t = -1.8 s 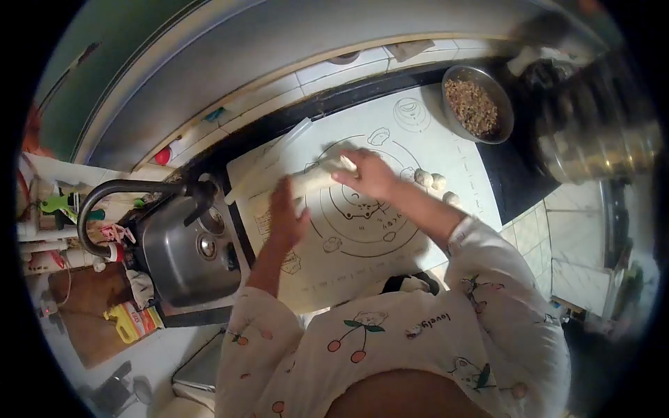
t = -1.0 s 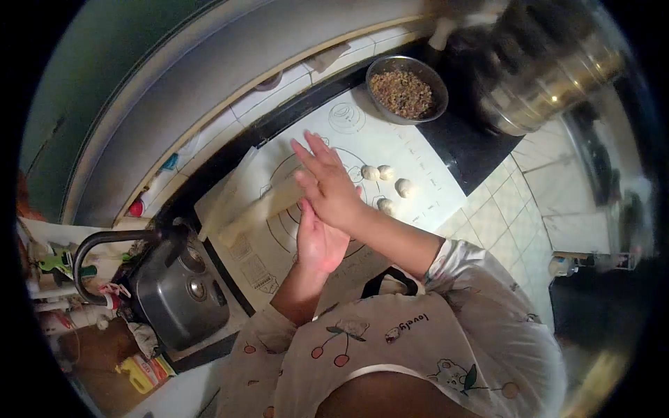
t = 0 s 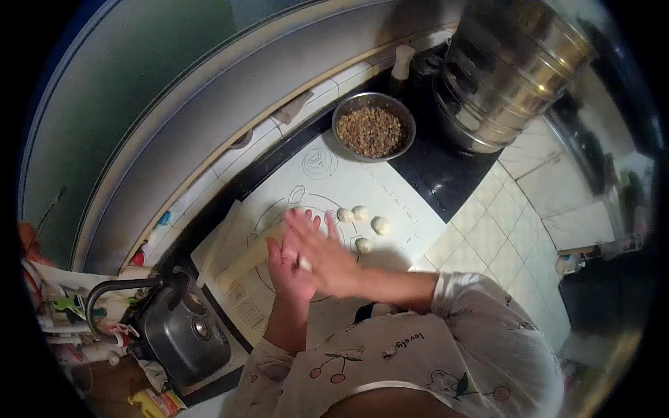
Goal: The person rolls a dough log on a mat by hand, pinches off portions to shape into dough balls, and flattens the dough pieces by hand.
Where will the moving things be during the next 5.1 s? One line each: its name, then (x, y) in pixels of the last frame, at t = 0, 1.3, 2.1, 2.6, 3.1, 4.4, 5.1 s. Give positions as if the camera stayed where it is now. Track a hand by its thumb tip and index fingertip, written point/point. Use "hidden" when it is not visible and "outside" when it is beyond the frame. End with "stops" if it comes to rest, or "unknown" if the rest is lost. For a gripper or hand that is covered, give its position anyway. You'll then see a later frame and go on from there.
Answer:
pinched-off dough piece: (305, 263) (338, 272) (363, 262) (341, 266) (321, 264) (283, 268) (283, 268)
white rolling pin: (217, 242) (217, 242) (217, 242) (217, 242) (217, 242) (216, 243) (293, 299)
steel bowl of filling: (373, 127) (374, 127) (439, 178) stops
left hand: (276, 242)/(300, 215) (338, 274)/(339, 267) (359, 260)/(362, 253) (337, 269)/(336, 256) (323, 268)/(322, 260) (222, 256)/(213, 249) (268, 311)/(266, 299)
right hand: (299, 267)/(284, 231) (390, 146)/(386, 153) (404, 240)/(396, 242) (348, 261)/(345, 254) (326, 265)/(326, 261) (344, 270)/(343, 256) (314, 262)/(308, 252)

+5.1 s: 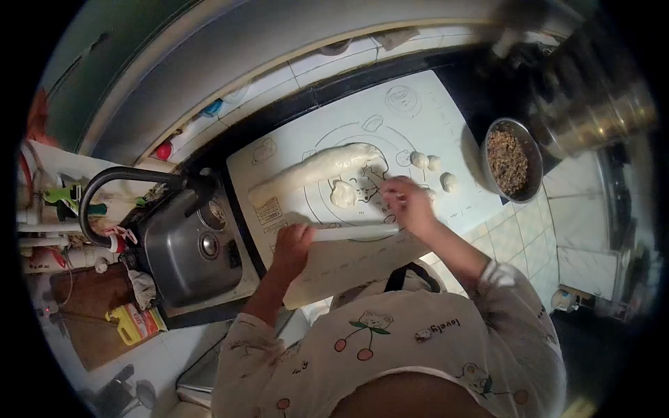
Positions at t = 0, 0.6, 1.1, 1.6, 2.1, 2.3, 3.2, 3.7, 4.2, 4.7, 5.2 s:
long dough log: (316, 168) (316, 168) (316, 168) (316, 168) (316, 168) (316, 168) (316, 168) (316, 168) (316, 168) (304, 163) (309, 151)
pinched-off dough piece: (343, 194) (335, 219) (339, 201) (348, 214) (347, 216) (346, 217) (352, 221) (349, 204) (430, 144) (434, 139) (434, 139)
white rolling pin: (340, 233) (318, 233) (330, 229) (331, 222) (344, 227) (336, 226) (331, 244) (319, 228) (337, 216) (300, 177) (277, 149)
left hand: (307, 240)/(309, 226) (329, 222)/(308, 209) (337, 235)/(323, 219) (338, 235)/(319, 218) (345, 236)/(321, 213) (339, 237)/(328, 220) (339, 254)/(328, 230) (341, 200)/(318, 183) (319, 236)/(312, 220) (300, 190)/(289, 174) (292, 167)/(282, 153)
right hand: (387, 195)/(384, 183) (343, 215)/(342, 210) (342, 199)/(345, 191) (361, 219)/(363, 194) (368, 224)/(363, 196) (357, 215)/(350, 196) (357, 217)/(352, 209) (352, 208)/(348, 200) (434, 145)/(435, 134) (353, 157)/(341, 135) (363, 155)/(361, 126)

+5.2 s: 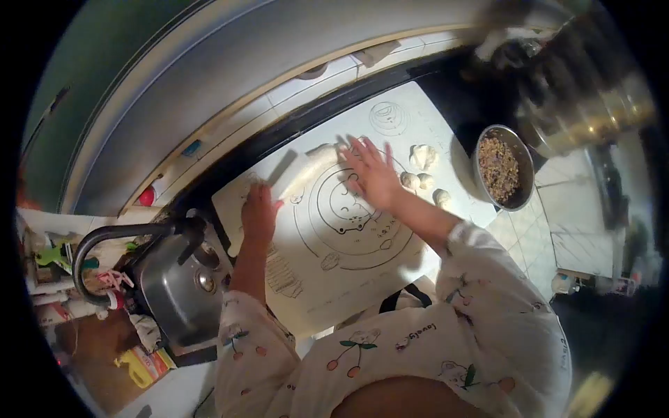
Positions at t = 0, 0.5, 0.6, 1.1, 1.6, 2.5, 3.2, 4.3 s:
white rolling pin: (263, 188) (306, 199) (313, 194) hidden hidden hidden hidden hidden
steel bowl of flour: hidden hidden hidden hidden (571, 48) (571, 48) (583, 67) (524, 290)
left hand: (281, 202)/(268, 189) (326, 205)/(318, 189) (325, 206)/(319, 187) (371, 231)/(360, 232) (541, 229)/(541, 224) (571, 132)/(565, 126) (597, 144)/(593, 138) (522, 298)/(505, 301)
right hand: (353, 184)/(348, 154) (416, 176)/(419, 150) (413, 190)/(419, 159) (506, 250)/(513, 233) (578, 210)/(579, 205) (582, 66)/(576, 67) (589, 80)/(585, 79) (515, 301)/(496, 290)

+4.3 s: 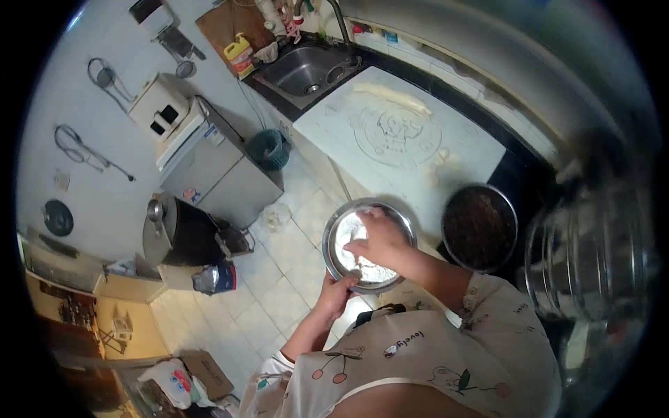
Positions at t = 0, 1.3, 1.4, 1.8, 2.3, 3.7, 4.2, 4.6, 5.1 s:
long dough log: (393, 97) (393, 97) (393, 97) (393, 97) (393, 97) (403, 107) (401, 103) stops
steel bowl of flour: (368, 246) (294, 102) (298, 100) (312, 106) (404, 109) (510, 162) stops
small dough ball: hidden (448, 158) (448, 158) (448, 158) (448, 158) (448, 158) (448, 158) (448, 158) (408, 134)
left hand: (353, 279)/(349, 263) (272, 116)/(280, 115) (277, 113)/(284, 112) (285, 119)/(293, 115) (373, 108)/(384, 111) (385, 94)/(390, 82) (375, 90)/(384, 75) (349, 132)/(369, 116) (365, 106)/(373, 103)
right hand: (352, 248)/(364, 216) (331, 120)/(349, 106) (346, 130)/(364, 115) (382, 139)/(405, 126) (392, 140)/(413, 137) (403, 114)/(420, 99) (404, 110)/(420, 97) (386, 144)/(409, 130) (405, 134)/(415, 126)

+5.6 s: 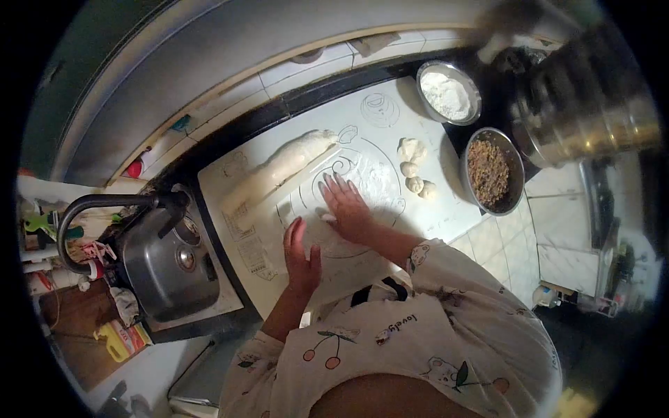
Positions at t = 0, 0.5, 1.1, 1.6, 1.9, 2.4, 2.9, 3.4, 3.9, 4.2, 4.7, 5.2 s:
white rolling pin: (289, 188) (289, 188) (286, 188) (327, 231) (332, 251) (313, 238) (311, 246) (306, 254) (304, 255) (309, 250) (299, 223) (302, 235)
small dough ball: hidden hidden (331, 208) (317, 231) (317, 231) (319, 244) (312, 247) (318, 226) (322, 236) (349, 220) (332, 210) (331, 219)
left hand: (315, 241)/(301, 221) (381, 201)/(371, 163) (327, 209)/(327, 201) (315, 231)/(291, 208) (325, 250)/(297, 226) (312, 240)/(289, 216) (309, 259)/(303, 245) (301, 266)/(298, 254) (322, 267)/(305, 245) (329, 251)/(308, 226) (325, 202)/(300, 178) (330, 222)/(308, 199)
right hand: (326, 216)/(328, 180) (385, 211)/(391, 183) (339, 173)/(329, 162) (344, 225)/(336, 203) (348, 232)/(339, 203) (338, 246)/(325, 221) (329, 239)/(321, 230) (340, 235)/(330, 224) (342, 238)/(341, 221) (364, 220)/(363, 203) (348, 218)/(337, 210) (339, 217)/(335, 209)

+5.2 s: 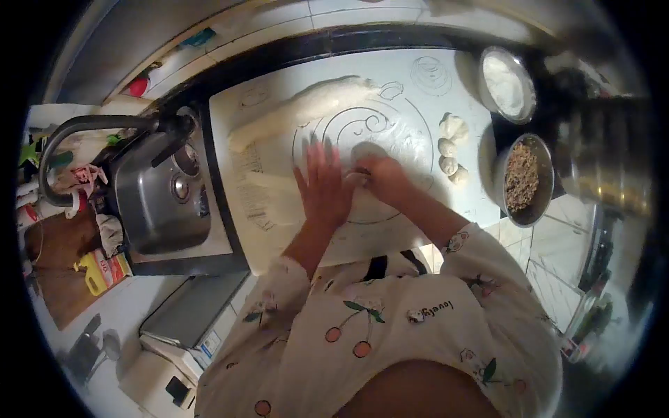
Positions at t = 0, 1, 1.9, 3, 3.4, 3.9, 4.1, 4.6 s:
white rolling pin: (314, 187) (317, 179) (313, 209) (316, 186) (309, 206) (310, 174) (306, 205) (307, 202)
small dough ball: (356, 181) (366, 178) (364, 192) (368, 181) (368, 189) (370, 181) (373, 180) (405, 119)
left hand: (351, 181)/(333, 150) (356, 165)/(337, 133) (347, 204)/(321, 176) (364, 169)/(332, 140) (347, 217)/(326, 187) (362, 175)/(340, 143) (344, 230)/(326, 197) (345, 224)/(328, 193)
right hand: (361, 178)/(359, 169) (369, 183)/(372, 172) (380, 189)/(381, 178) (377, 184)/(377, 180) (379, 174)/(381, 169) (375, 177)/(378, 169) (389, 168)/(389, 159) (459, 128)/(464, 118)

